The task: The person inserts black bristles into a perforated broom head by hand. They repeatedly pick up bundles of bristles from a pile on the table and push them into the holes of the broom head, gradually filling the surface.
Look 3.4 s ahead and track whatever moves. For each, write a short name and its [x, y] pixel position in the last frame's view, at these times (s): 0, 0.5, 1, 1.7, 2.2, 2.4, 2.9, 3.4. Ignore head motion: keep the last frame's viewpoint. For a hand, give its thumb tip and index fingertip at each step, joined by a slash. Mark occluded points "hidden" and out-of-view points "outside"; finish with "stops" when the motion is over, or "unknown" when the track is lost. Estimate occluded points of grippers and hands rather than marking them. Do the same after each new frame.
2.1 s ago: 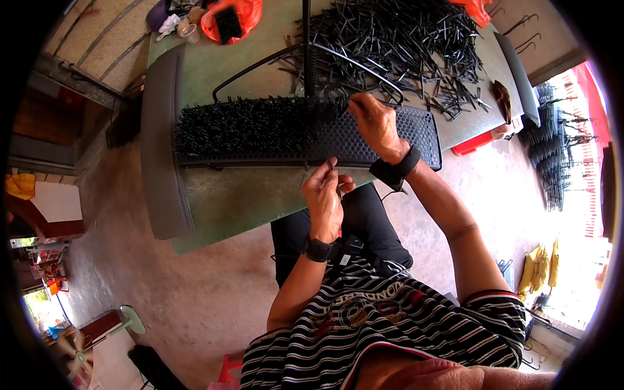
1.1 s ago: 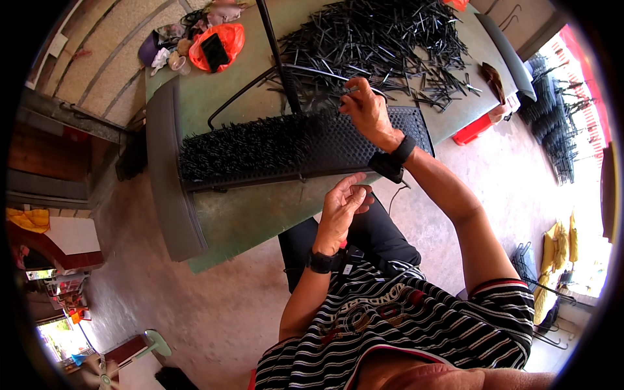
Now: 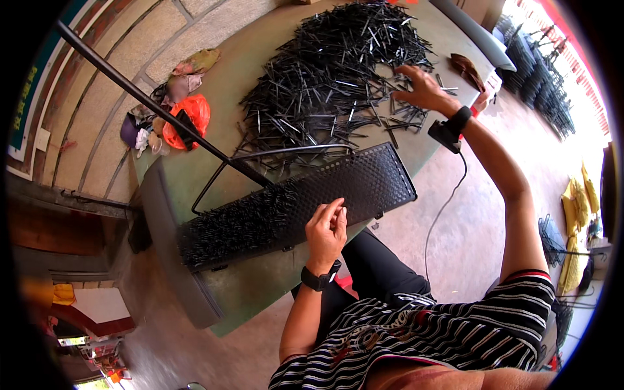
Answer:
right hand: [396, 94]/[397, 68] [325, 156]/[279, 146] [297, 180]/[261, 173] [344, 132]/[322, 132] [386, 134]/[362, 124] [387, 148]/[362, 128] [353, 122]/[343, 88] [357, 123]/[355, 102]

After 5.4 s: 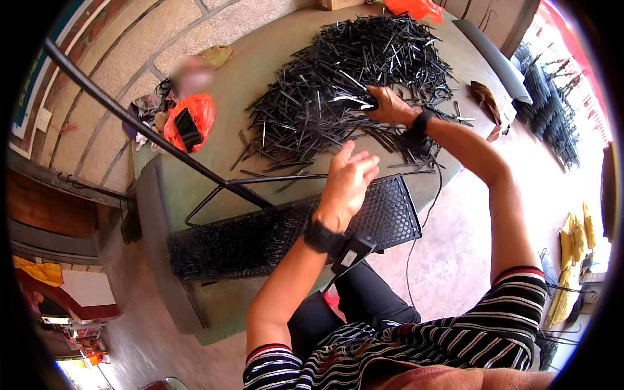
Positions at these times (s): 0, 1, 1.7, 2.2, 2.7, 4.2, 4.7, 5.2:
bundle of black bristles: [361, 99] [383, 127] [386, 129] [383, 116] [362, 99] [323, 137] [297, 192] [274, 278]
left hand: [373, 158]/[351, 144] [389, 145]/[383, 118] [384, 141]/[378, 118] [382, 142]/[357, 121] [377, 102]/[372, 97] [333, 113]/[332, 116] [312, 182]/[304, 162] [302, 283]/[284, 267]
right hand: [367, 113]/[367, 96] [377, 148]/[382, 124] [377, 145]/[381, 126] [375, 117]/[381, 104] [353, 86]/[352, 82] [390, 134]/[380, 127] [413, 236]/[395, 218] [308, 256]/[285, 266]

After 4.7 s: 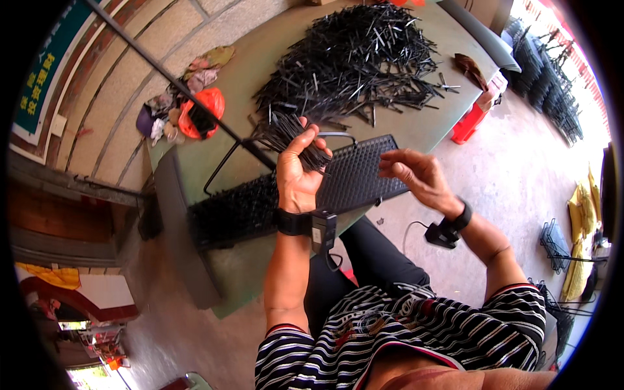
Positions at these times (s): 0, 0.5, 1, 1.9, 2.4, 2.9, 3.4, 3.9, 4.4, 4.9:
bundle of black bristles: [298, 144] [284, 226] [289, 242] [305, 237] [299, 233] [309, 220] stops
left hand: [309, 134]/[302, 121] [308, 226]/[292, 212] [312, 248]/[305, 235] [318, 232]/[314, 223] [322, 235]/[315, 229] [329, 221]/[323, 214] [329, 218]/[322, 212] [327, 215]/[320, 210] [330, 216]/[324, 210] [329, 218]/[324, 216]
right hand: [396, 166]/[382, 159] [313, 204]/[293, 215] [305, 219]/[299, 218] [333, 233]/[319, 233] [319, 226]/[321, 221] [324, 157]/[323, 146] [319, 147]/[318, 138] [314, 164]/[316, 157] [328, 154]/[328, 147] [322, 145]/[321, 140]

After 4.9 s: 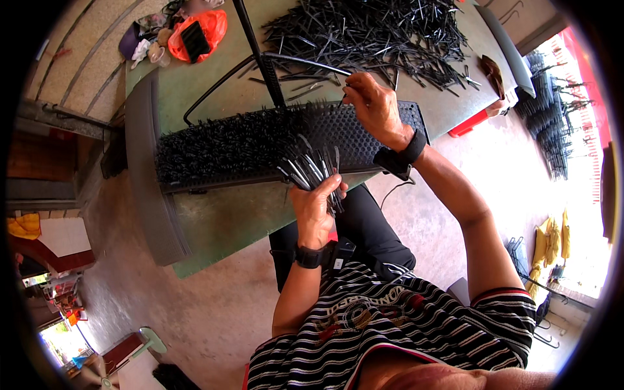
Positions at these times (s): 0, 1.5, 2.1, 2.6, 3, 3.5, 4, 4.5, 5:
right hand: [349, 90]/[350, 84] [345, 100]/[351, 97] [367, 88]/[371, 80] [359, 123]/[352, 114] [362, 196]/[350, 190] [356, 91]/[354, 85] [337, 98]/[338, 95] [345, 112]/[341, 108] [341, 98]/[343, 93]

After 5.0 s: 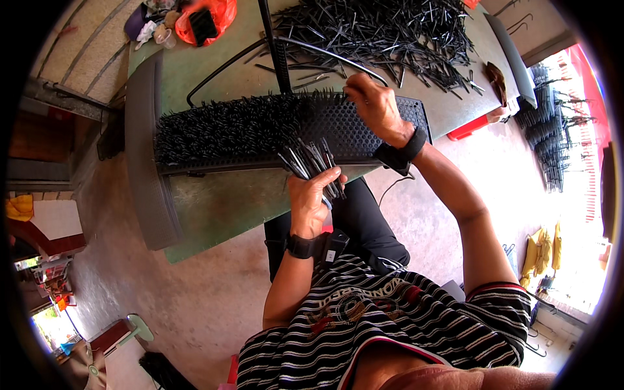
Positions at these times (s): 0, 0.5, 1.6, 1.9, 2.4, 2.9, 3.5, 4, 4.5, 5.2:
bundle of black bristles: [314, 166] [324, 168] [325, 166] [327, 163] [321, 164] [324, 164] [331, 169] [332, 166] [341, 167] [336, 169]
left hand: [338, 169]/[330, 159] [348, 169]/[340, 158] [350, 173]/[341, 160] [348, 164]/[345, 159] [340, 166]/[337, 162] [346, 166]/[344, 162] [348, 168]/[347, 160] [352, 170]/[349, 162] [366, 178]/[359, 173] [355, 177]/[354, 176]
right hand: [349, 89]/[350, 84] [342, 137]/[341, 138] [348, 97]/[351, 91] [344, 132]/[348, 140] [373, 87]/[376, 80] [340, 140]/[338, 134] [383, 87]/[386, 79] [374, 85]/[377, 79] [340, 138]/[341, 128] [379, 85]/[382, 76]

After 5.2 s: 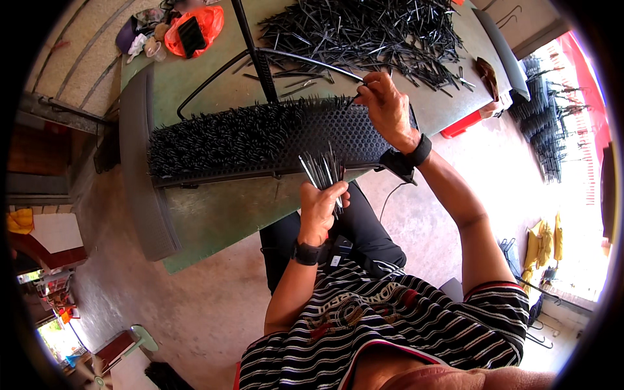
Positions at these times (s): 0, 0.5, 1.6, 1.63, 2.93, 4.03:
left hand: [345, 182]/[344, 181] [343, 179]/[341, 179] [342, 174]/[339, 170] [340, 173]/[338, 169] [339, 172]/[332, 164] [346, 192]/[344, 189]
right hand: [365, 88]/[367, 80] [356, 90]/[357, 81] [333, 162]/[340, 159] [334, 162]/[340, 161] [364, 87]/[368, 75] [319, 134]/[317, 137]

